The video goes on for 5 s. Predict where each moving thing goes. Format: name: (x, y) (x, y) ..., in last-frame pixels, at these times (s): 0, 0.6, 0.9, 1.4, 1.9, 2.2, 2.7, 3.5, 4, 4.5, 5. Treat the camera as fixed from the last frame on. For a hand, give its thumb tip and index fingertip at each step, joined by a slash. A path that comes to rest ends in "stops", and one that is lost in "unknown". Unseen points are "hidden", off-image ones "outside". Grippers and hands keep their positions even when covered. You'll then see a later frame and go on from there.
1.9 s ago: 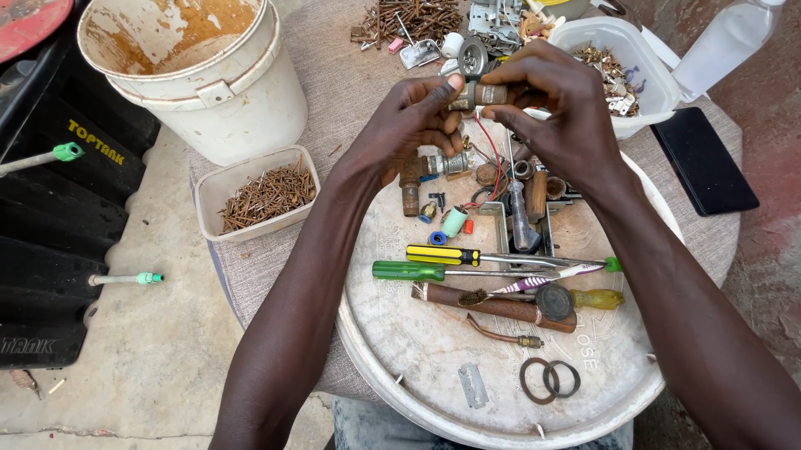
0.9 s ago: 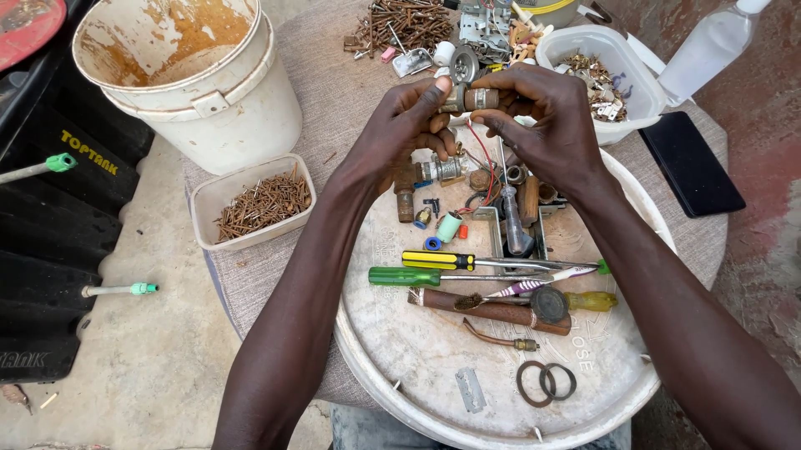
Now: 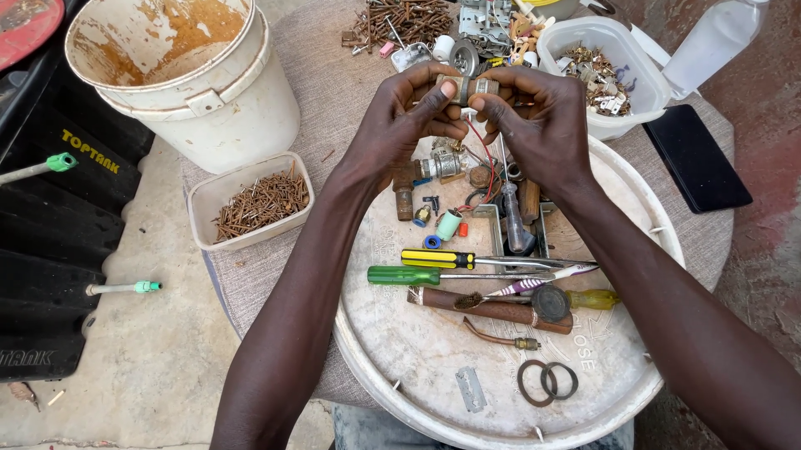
short metal threaded coupling: (453, 90) (459, 97) (455, 97) (450, 101) (452, 97) (458, 71) (450, 92) (453, 96) (460, 98) (466, 102) (460, 96)
rusty metal pipe nipple: (483, 89) (480, 96) (480, 98) (475, 101) (477, 99) (477, 105) (481, 91) (483, 92) (484, 96) (493, 101) (490, 92)
left hand: (452, 86)/(465, 81) (457, 90)/(467, 97) (453, 86)/(465, 104) (448, 81)/(447, 119) (452, 85)/(465, 103) (461, 92)/(463, 64) (450, 102)/(465, 71) (456, 106)/(466, 75) (457, 107)/(472, 77) (461, 109)/(483, 82) (464, 104)/(474, 80)
right hand: (468, 97)/(472, 83) (476, 91)/(480, 121) (463, 113)/(471, 89) (471, 101)/(477, 98) (460, 112)/(466, 91) (463, 117)/(460, 106) (473, 107)/(478, 76) (468, 104)/(479, 91) (482, 92)/(489, 108) (500, 72)/(530, 120) (479, 106)/(483, 87)

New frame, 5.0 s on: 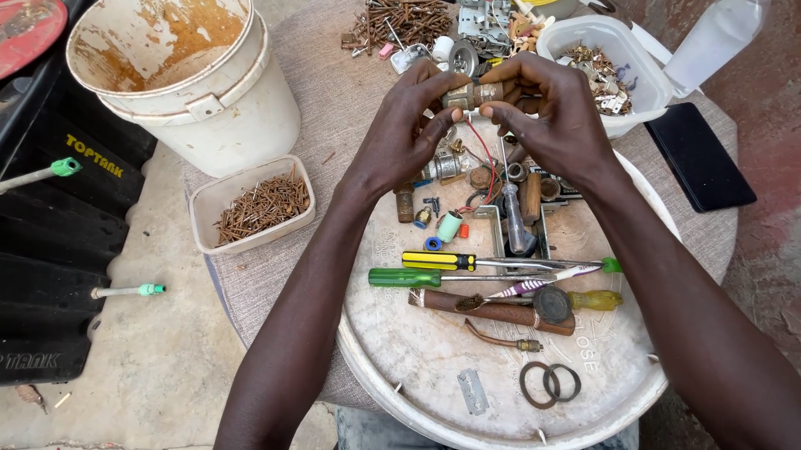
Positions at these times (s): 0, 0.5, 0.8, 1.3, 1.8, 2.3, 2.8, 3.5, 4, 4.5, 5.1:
right hand: (478, 107)/(481, 88) (479, 107)/(480, 97) (479, 98)/(482, 106) (483, 105)/(484, 83) (481, 101)/(485, 95) (491, 77)/(489, 115) (484, 101)/(475, 75) (489, 102)/(475, 73) (491, 83)/(489, 124) (483, 104)/(475, 82) (488, 80)/(484, 98)

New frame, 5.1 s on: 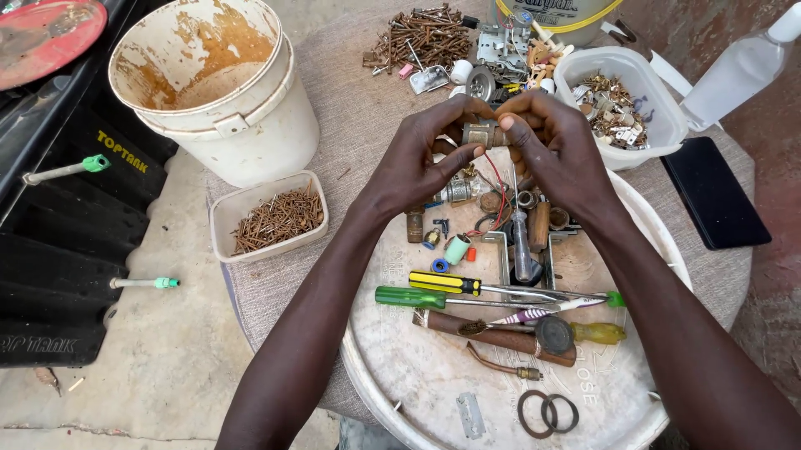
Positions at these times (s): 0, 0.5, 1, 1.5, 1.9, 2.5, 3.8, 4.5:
short metal threaded coupling: (477, 135) (467, 125) (467, 130) (473, 137) (475, 137) (472, 134) (501, 131) (525, 106)
rusty metal pipe nipple: (499, 135) (499, 121) (496, 128) (498, 135) (502, 135) (504, 131) (525, 132) hidden
rusty pipe tee with silver valve: (434, 195) (434, 195) (434, 195) (434, 195) (434, 195) (434, 195) (431, 193) (423, 121)
left hand: (485, 145)/(491, 111) (476, 134)/(485, 105) (476, 137)/(485, 113) (480, 144)/(488, 121) (485, 145)/(490, 117) (482, 143)/(487, 115) (442, 215)/(436, 189) (446, 110)/(422, 136)
right hand: (504, 116)/(499, 131) (500, 138)/(498, 107) (499, 141)/(496, 120) (505, 119)/(500, 158) (512, 109)/(520, 167) (498, 141)/(492, 121) (496, 149)/(488, 114) (518, 129)/(506, 87)

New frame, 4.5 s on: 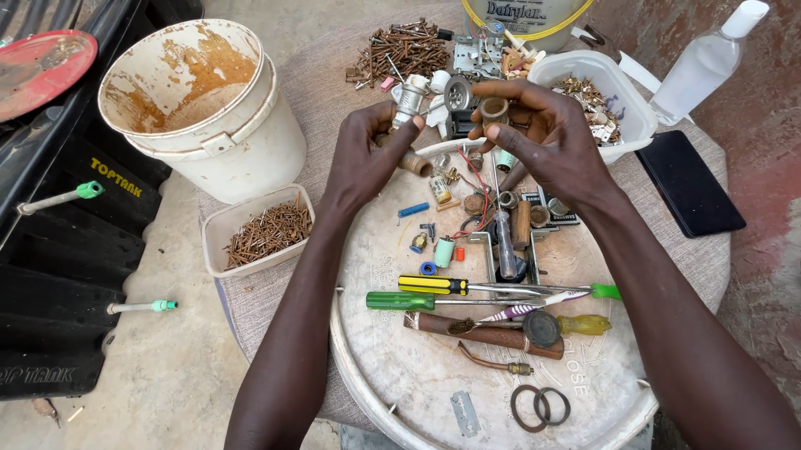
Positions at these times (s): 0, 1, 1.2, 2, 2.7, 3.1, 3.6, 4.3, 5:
short metal threaded coupling: (493, 110) (475, 122) (473, 123) (478, 132) (476, 134) (473, 130) (467, 125) stops
rusty pipe tee with silver valve: (400, 130) (401, 111) (402, 113) (408, 116) (407, 118) (404, 117) stops
left hand: (420, 118)/(400, 144) (437, 122)/(400, 112) (438, 124)/(397, 112) (444, 130)/(401, 119) (441, 129)/(403, 121) (437, 127)/(399, 117) (431, 122)/(397, 112) stops
right hand: (487, 131)/(474, 93) (470, 140)/(471, 110) (468, 140)/(469, 112) (484, 113)/(477, 156) (481, 112)/(484, 124) (478, 126)/(473, 141) (474, 134)/(473, 117) (471, 139)/(473, 127) (466, 145)/(469, 121)

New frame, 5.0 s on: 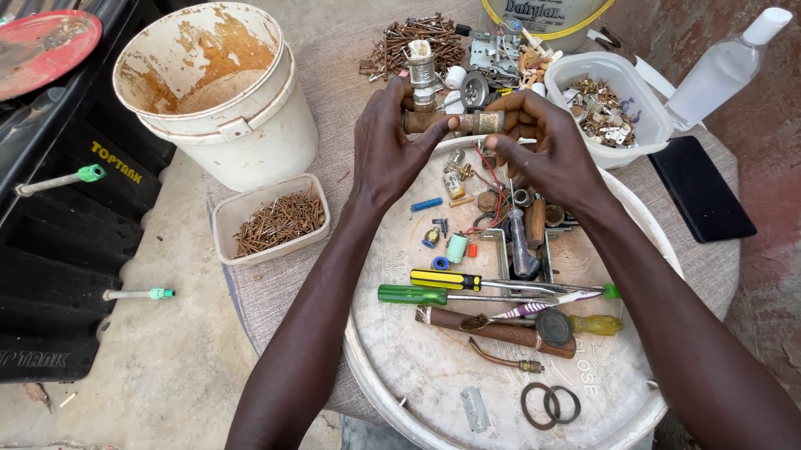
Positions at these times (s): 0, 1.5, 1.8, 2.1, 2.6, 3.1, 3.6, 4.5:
short metal threaded coupling: (489, 122) (495, 128) (508, 157) (514, 156) (510, 124) (514, 128) (511, 142) (511, 148)
rusty pipe tee with silver valve: (424, 106) (431, 112) (456, 148) (457, 146) (440, 131) (443, 131) (447, 137) (453, 143)
left hand: (456, 118)/(419, 102) (464, 130)/(426, 116) (499, 164)/(482, 142) (500, 167)/(478, 138) (471, 143)/(450, 130) (463, 143)/(441, 130) (493, 148)/(471, 131) (480, 162)/(460, 133)
right hand: (487, 140)/(490, 116) (490, 130)/(491, 136) (523, 111)/(538, 167) (539, 95)/(530, 171) (498, 135)/(496, 117) (506, 127)/(495, 121) (520, 103)/(519, 147) (524, 100)/(528, 163)

